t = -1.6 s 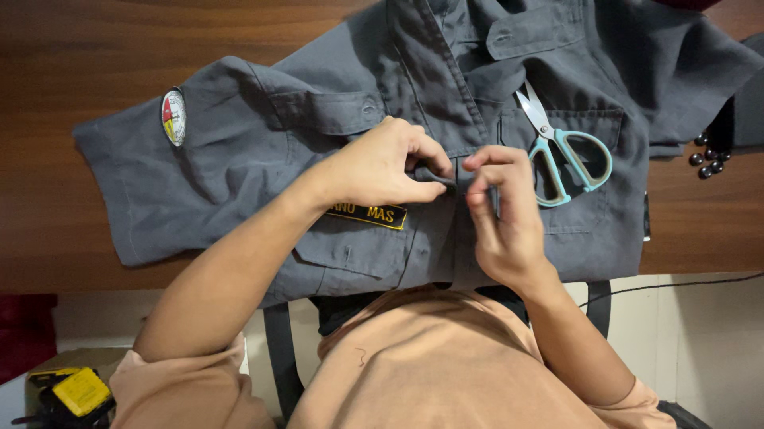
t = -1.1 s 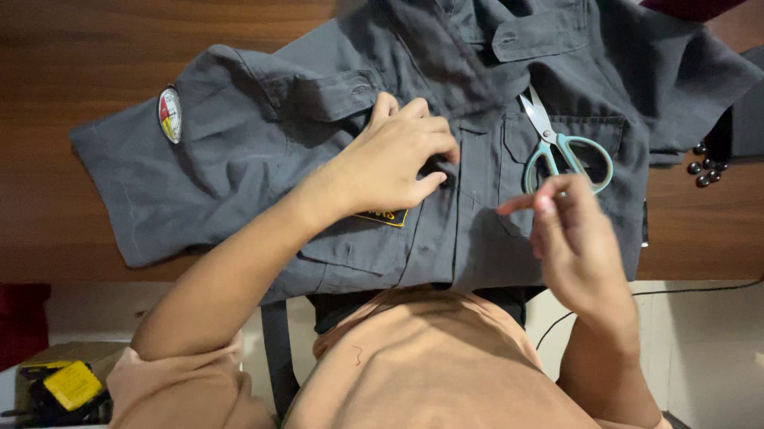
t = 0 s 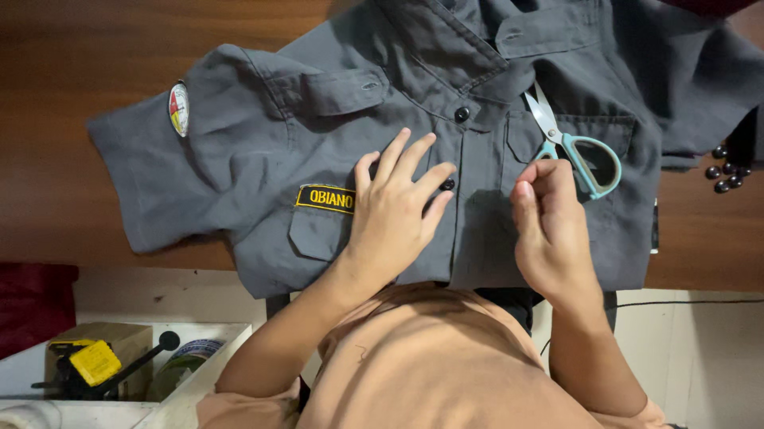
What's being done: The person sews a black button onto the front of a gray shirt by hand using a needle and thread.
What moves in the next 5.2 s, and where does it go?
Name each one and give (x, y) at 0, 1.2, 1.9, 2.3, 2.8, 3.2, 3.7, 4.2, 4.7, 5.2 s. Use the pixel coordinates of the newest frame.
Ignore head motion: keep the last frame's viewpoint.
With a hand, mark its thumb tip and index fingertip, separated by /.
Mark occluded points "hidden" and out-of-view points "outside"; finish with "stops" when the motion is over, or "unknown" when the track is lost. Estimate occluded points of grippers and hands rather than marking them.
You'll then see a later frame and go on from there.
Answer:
sewing needle with thread: hidden hidden hidden hidden (479, 196) (483, 184) (485, 189) (467, 182) stops
left hand: (448, 198)/(449, 168) (461, 162)/(474, 162) (467, 176)/(462, 173) (469, 177)/(465, 173) (474, 172)/(475, 173) (477, 175)/(474, 171) (452, 180)/(468, 174) (452, 181)/(467, 171) stops
right hand: (521, 183)/(522, 184) (462, 190)/(476, 179) (470, 187)/(472, 190) (472, 213)/(487, 208) (484, 205)/(493, 201) (498, 188)/(501, 194) (493, 193)/(506, 199) (467, 186)/(480, 186) (476, 186)/(493, 190) (473, 188)/(485, 189)

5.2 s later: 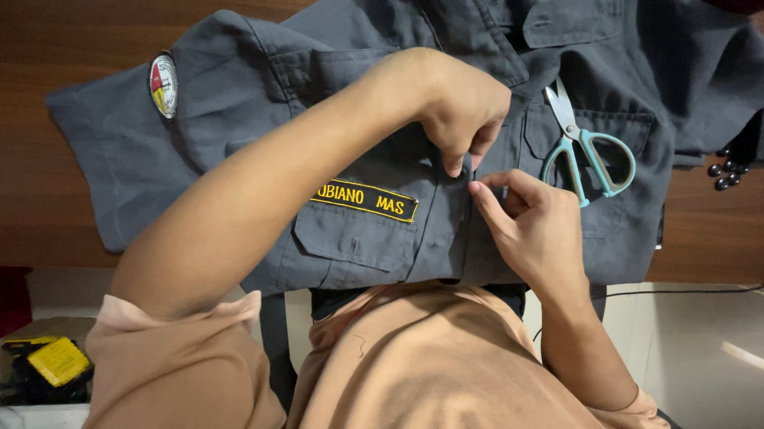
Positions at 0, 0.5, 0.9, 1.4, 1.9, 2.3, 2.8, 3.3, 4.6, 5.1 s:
sewing needle with thread: (468, 179) (464, 173) (470, 178) (478, 184) (474, 181) (474, 178) (472, 177) (472, 176) (473, 179) (448, 193)
left hand: (446, 173)/(466, 161) (447, 174)/(462, 156) (452, 171)/(466, 158) (455, 169)/(458, 140) (456, 169)/(462, 149) (458, 168)/(466, 147) (450, 165)/(461, 138) (452, 158)/(457, 137) (457, 154)/(464, 151) (467, 173)/(464, 175)
right hand: (475, 186)/(485, 187) (462, 174)/(473, 178) (504, 185)/(490, 163) (487, 192)/(495, 192) (480, 191)/(491, 187) (478, 189)/(488, 186) (471, 185)/(483, 171) (465, 186)/(490, 171) (465, 185)/(490, 177) (443, 195)/(482, 180)

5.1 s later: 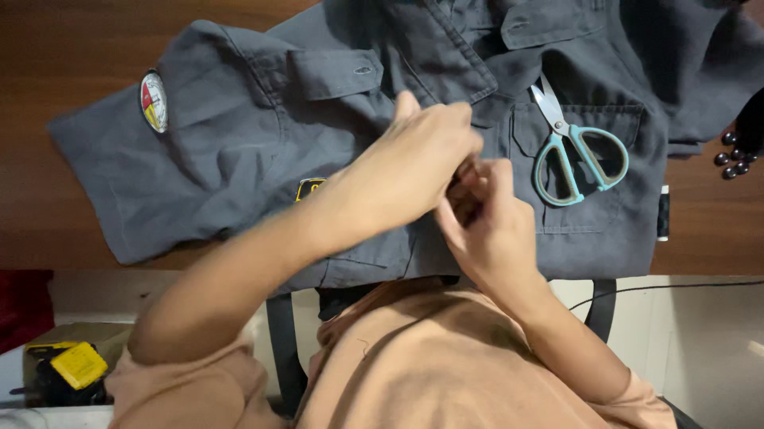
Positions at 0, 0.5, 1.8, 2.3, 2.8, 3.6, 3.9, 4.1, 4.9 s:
gray short-sleeved uniform shirt: (425, 136) (417, 135) (414, 134) (413, 133) (407, 135) (408, 137) (411, 135) (416, 135) (419, 134)
sewing needle with thread: (440, 192) (415, 207) (532, 145) (518, 146) (507, 147) (501, 153) (500, 156) (503, 159) (435, 191)
left hand: (458, 172)/(454, 174) (409, 193)/(413, 191) (417, 196)/(418, 197) (416, 188)/(420, 183) (429, 175)/(431, 173) (440, 165)/(440, 164) (438, 161)/(435, 163) (431, 180)/(434, 164) (406, 189)/(420, 187)
right hand: (435, 194)/(472, 177) (409, 221)/(447, 193) (551, 143)/(541, 141) (501, 157)/(497, 165) (514, 148)/(511, 156) (509, 150)/(510, 159) (508, 153)/(509, 159) (513, 154)/(514, 161) (449, 187)/(450, 177)

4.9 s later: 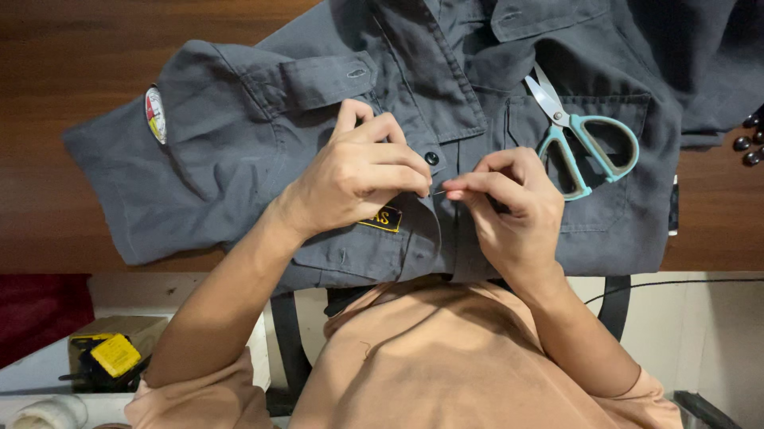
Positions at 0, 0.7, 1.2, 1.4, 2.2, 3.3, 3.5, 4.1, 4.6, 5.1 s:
sewing needle with thread: (439, 193) (437, 195) (438, 195) (437, 197) (436, 195) (437, 193) (437, 193) (439, 192) (477, 173) (505, 163)
left hand: (409, 191)/(421, 190) (415, 193)/(425, 192) (414, 194)/(423, 196) (414, 193)/(423, 195) (415, 196)/(421, 197) (418, 198)/(424, 197) (416, 200)/(423, 198) (423, 204)/(435, 189) (421, 194)/(431, 174) (424, 181)/(425, 178)
right hand: (455, 188)/(454, 179) (453, 186)/(450, 182) (456, 185)/(452, 180) (457, 187)/(450, 183) (454, 187)/(449, 183) (459, 186)/(448, 182) (455, 187)/(449, 182) (449, 184)/(447, 180) (484, 171)/(479, 175) (518, 156)/(516, 161)

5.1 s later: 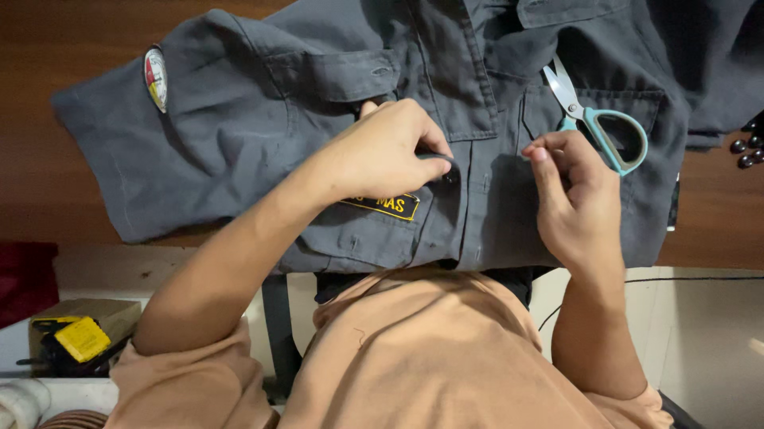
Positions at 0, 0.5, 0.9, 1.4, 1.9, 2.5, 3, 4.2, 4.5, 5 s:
gray short-sleeved uniform shirt: (427, 131) (430, 129) (433, 128) (448, 121) (454, 120) (452, 123) (447, 125) (435, 122) (439, 122) (441, 116)
sewing needle with thread: (523, 156) (523, 154) (531, 146) (520, 157) (466, 180) (463, 183) (469, 162) (526, 169) (541, 171) (541, 185)
black button: (449, 176) (456, 173) (458, 176) hidden hidden hidden hidden (469, 169) (465, 170) (470, 159)
left hand: (442, 169)/(441, 167) (449, 159)/(440, 163) (452, 172)/(447, 165) (455, 184)/(462, 172) (444, 184)/(456, 183) (442, 187)/(454, 186) (444, 185)/(460, 167) (461, 170)/(465, 143) (466, 162)/(470, 148) (467, 149)/(469, 142)
right hand: (537, 149)/(534, 155) (533, 157)/(532, 157) (549, 155)/(535, 150) (531, 163)/(537, 158) (492, 185)/(483, 177) (487, 189)/(478, 179) (483, 174)/(483, 154) (545, 159)/(551, 162) (550, 163)/(545, 166) (548, 185)/(549, 187)

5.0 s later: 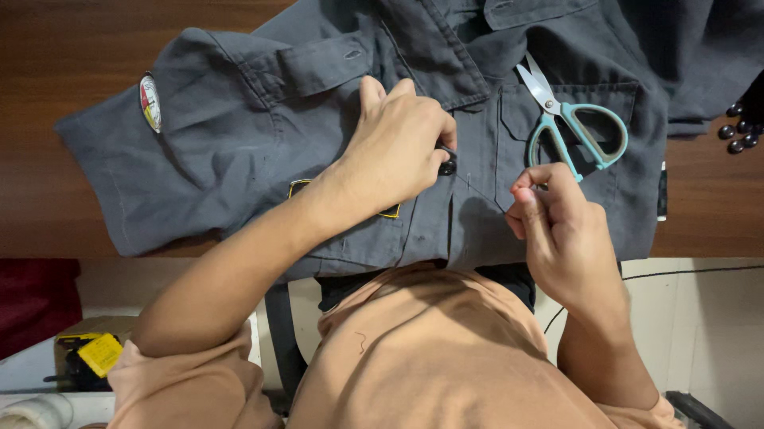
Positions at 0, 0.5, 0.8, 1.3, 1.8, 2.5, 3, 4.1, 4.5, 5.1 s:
gray short-sleeved uniform shirt: (414, 129) (419, 131) (417, 135) (417, 139) (419, 136) (422, 136) (418, 134) (427, 128) (433, 115) (430, 117)
sewing needle with thread: (514, 188) hidden hidden hidden hidden hidden hidden (501, 203) (519, 192) (479, 163)
black button: (446, 168) (452, 172) (454, 177) (456, 184) (459, 185) (460, 179) (453, 178) (461, 165) (466, 154) (463, 155)
left hand: (443, 158)/(444, 151) (455, 170)/(455, 161) (449, 171)/(451, 159) (462, 165)/(461, 152) (447, 177)/(446, 161) (457, 174)/(454, 163) (448, 172)/(453, 159) (451, 163)/(453, 151) (459, 153)/(458, 134) (457, 145)/(468, 133)
right hand: (521, 187)/(522, 190) (512, 165)/(514, 165) (457, 196)/(470, 182) (456, 193)/(468, 192) (463, 195)/(463, 192) (461, 188)/(467, 187) (523, 177)/(499, 167) (517, 202)/(506, 209) (536, 197)/(525, 207) (486, 175)/(497, 168)

